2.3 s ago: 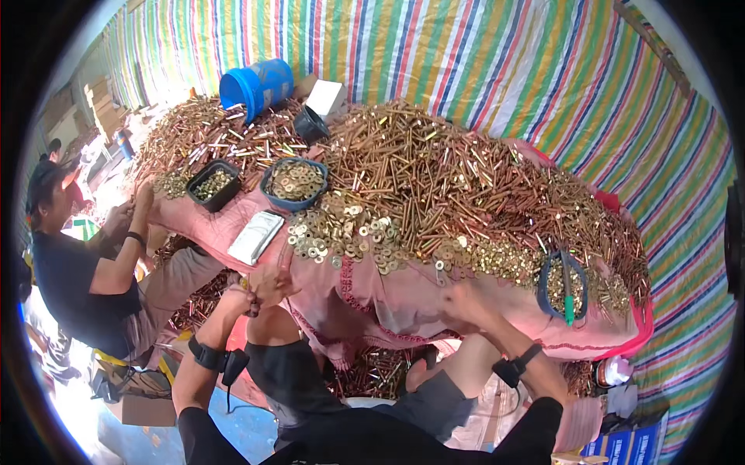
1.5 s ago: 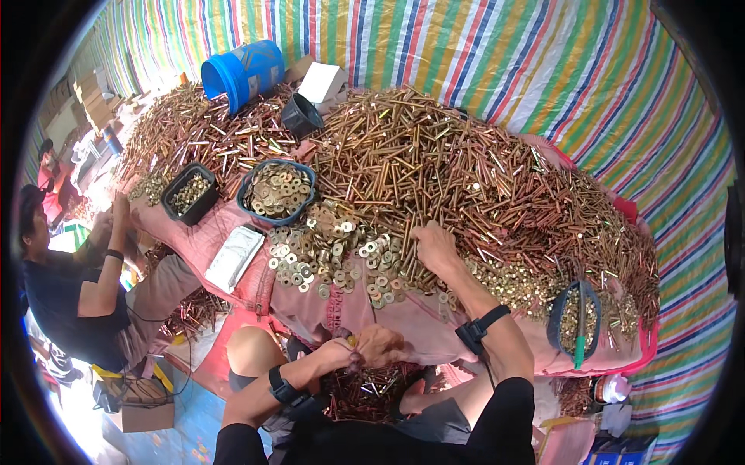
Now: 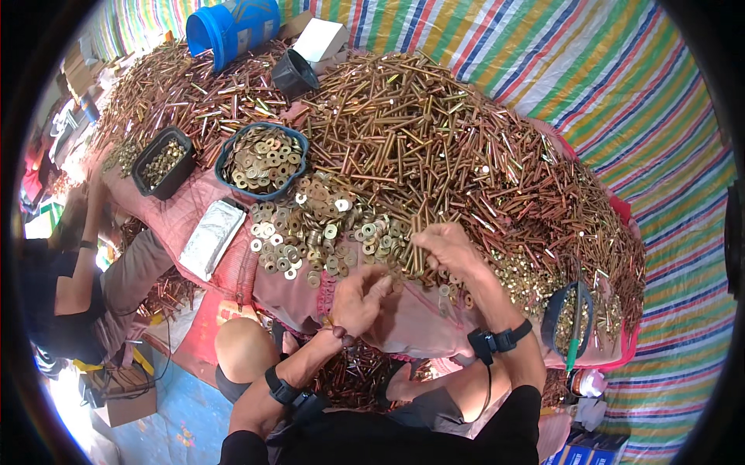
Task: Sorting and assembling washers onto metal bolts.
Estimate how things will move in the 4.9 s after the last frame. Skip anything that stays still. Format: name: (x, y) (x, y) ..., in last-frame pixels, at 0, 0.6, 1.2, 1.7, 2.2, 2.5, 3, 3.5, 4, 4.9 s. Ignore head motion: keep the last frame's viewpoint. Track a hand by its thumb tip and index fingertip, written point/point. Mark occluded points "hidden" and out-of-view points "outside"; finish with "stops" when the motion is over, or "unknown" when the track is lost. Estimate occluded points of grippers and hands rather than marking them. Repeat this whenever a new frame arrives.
bunch of metal bolts: hidden (377, 293) (373, 296) (373, 296) (379, 297) (369, 292) (368, 295) (373, 293) (378, 275) (390, 271)
left hand: (389, 285)/(387, 272) (379, 309)/(386, 282) (384, 299)/(385, 294) (381, 290)/(382, 289) (388, 292)/(399, 283) (379, 286)/(379, 280) (379, 286)/(378, 281) (381, 282)/(383, 277) (388, 261)/(391, 257) (395, 260)/(399, 258)
right hand: (413, 237)/(421, 248) (404, 296)/(408, 308) (446, 254)/(444, 247) (450, 253)/(450, 246) (429, 276)/(432, 274) (423, 268)/(445, 281) (425, 269)/(445, 287) (420, 268)/(443, 288) (420, 269)/(428, 288) (417, 263)/(418, 271)

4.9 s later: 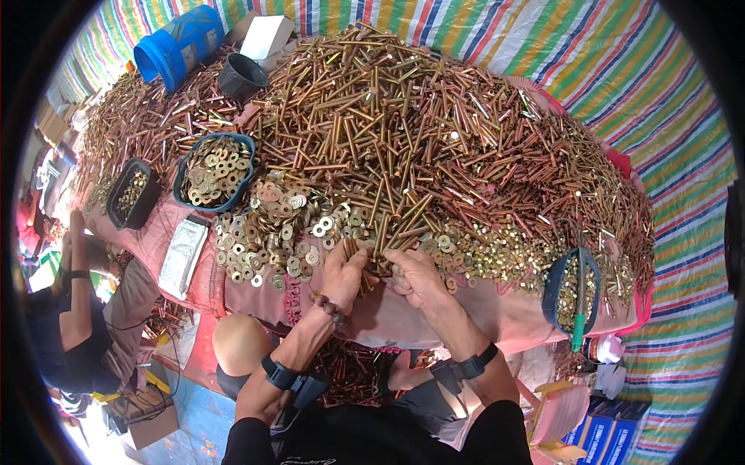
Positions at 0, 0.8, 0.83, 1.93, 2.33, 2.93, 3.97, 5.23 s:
bunch of metal bolts: (359, 263) (356, 273) (357, 273) (369, 300) (361, 293) (348, 297) (357, 299) (354, 298)
left hand: (362, 250)/(368, 247) (362, 260)/(367, 258) (363, 261)/(367, 259) (373, 303)/(377, 277) (376, 296)/(373, 282) (366, 297)/(363, 287) (375, 298)/(369, 283) (373, 302)/(368, 290)
right hand: (388, 250)/(391, 258) (370, 273)/(368, 272) (371, 275)/(369, 276) (382, 307)/(379, 293) (398, 282)/(396, 279) (394, 272)/(393, 257) (382, 278)/(379, 276) (434, 237)/(435, 229)

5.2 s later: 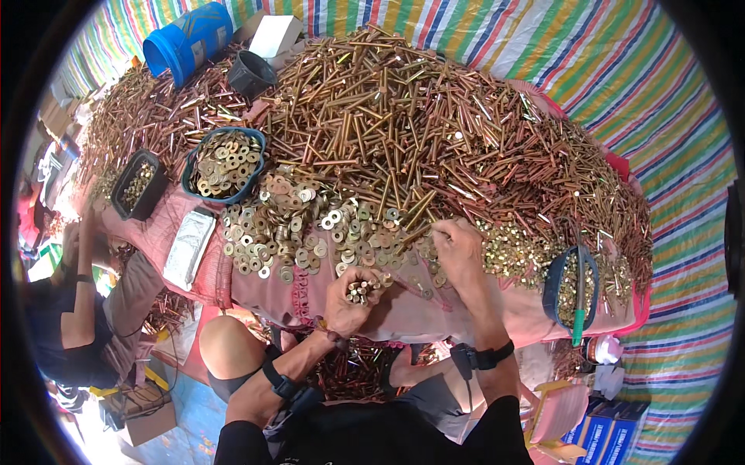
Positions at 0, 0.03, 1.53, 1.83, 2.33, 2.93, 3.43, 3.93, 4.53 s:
copper-colored metal bolt: hidden hidden (408, 257) (400, 265) (400, 272) hidden hidden hidden hidden
right hand: (437, 233)/(438, 225) (436, 234)/(437, 226) (413, 249)/(416, 235) (401, 266)/(406, 244) (404, 270)/(413, 249) (381, 288)/(379, 272) (479, 257)/(482, 252) (452, 257)/(451, 253) (454, 273)/(457, 263)

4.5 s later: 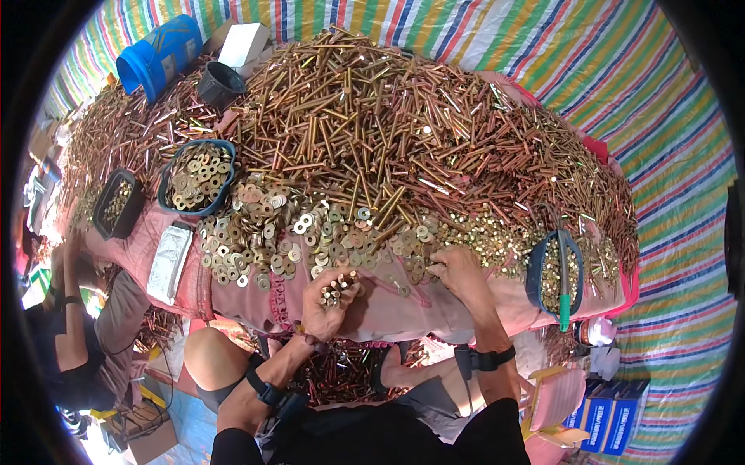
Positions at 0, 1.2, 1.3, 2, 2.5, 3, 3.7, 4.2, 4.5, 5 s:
left hand: (353, 288)/(351, 271) (354, 290)/(360, 277) (354, 289)/(359, 276) (353, 289)/(358, 277) (355, 293)/(358, 282) (355, 294)/(358, 283) (355, 297)/(357, 287) (351, 293)/(354, 280) stops
right hand: (433, 269)/(435, 258) (375, 275)/(367, 263) (375, 274)/(366, 264) (376, 278)/(368, 263) (364, 289)/(362, 270) (358, 291)/(374, 279) (361, 297)/(372, 282) (372, 302)/(376, 300) (383, 257)/(386, 251) (379, 266)/(372, 255)

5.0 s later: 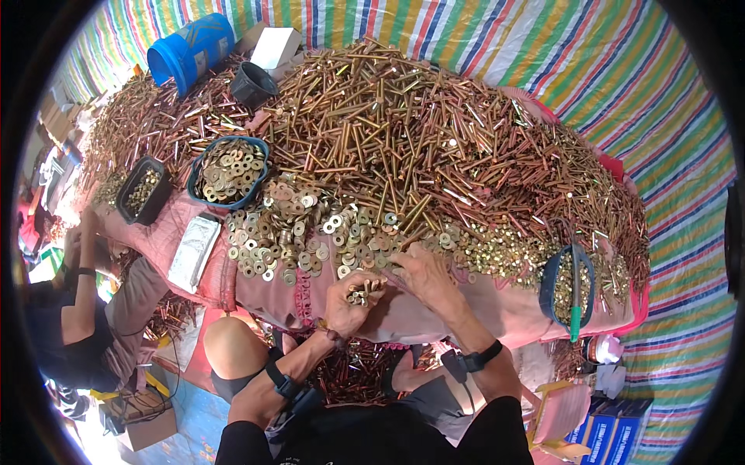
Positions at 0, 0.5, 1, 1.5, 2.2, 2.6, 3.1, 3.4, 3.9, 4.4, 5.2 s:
flat brass washer: hidden (390, 278) (384, 282) (388, 280) (386, 280) (386, 281) (385, 284) (386, 285) (381, 282) (383, 294) (383, 296)
copper-colored metal bolt: hidden hidden hidden hidden hidden (423, 244) (393, 276) (399, 270) hidden hidden hidden
right hand: (402, 270)/(397, 259) (395, 271)/(394, 269) (413, 255)/(418, 246) (425, 233)/(430, 219) (429, 221)/(428, 208) (433, 238)/(433, 233) (406, 269)/(416, 251) (400, 276)/(406, 258) (425, 266)/(427, 260) (445, 245)/(446, 238) (403, 264)/(405, 255)

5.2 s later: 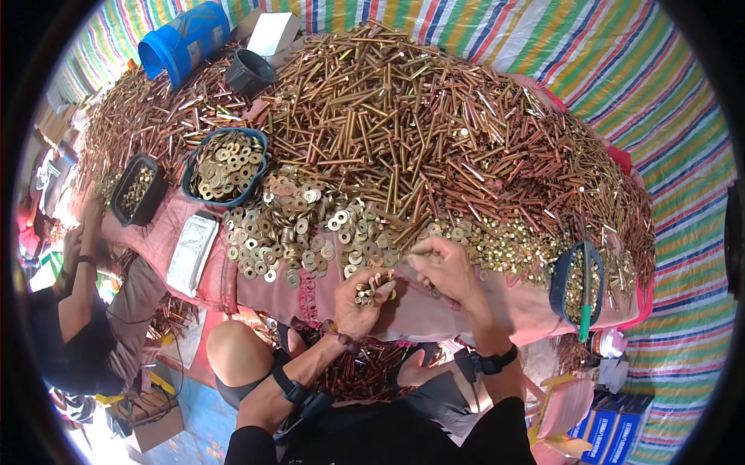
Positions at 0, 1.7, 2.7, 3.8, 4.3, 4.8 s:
left hand: (388, 285)/(386, 272) (391, 290)/(392, 282) (386, 297)/(391, 286) (385, 289)/(383, 282) (389, 298)/(395, 288) (396, 293)/(398, 289)
right hand: (413, 260)/(414, 251) (402, 286)/(402, 278) (392, 295)/(403, 281) (411, 286)/(414, 283) (419, 246)/(405, 232) (441, 226)/(447, 214)

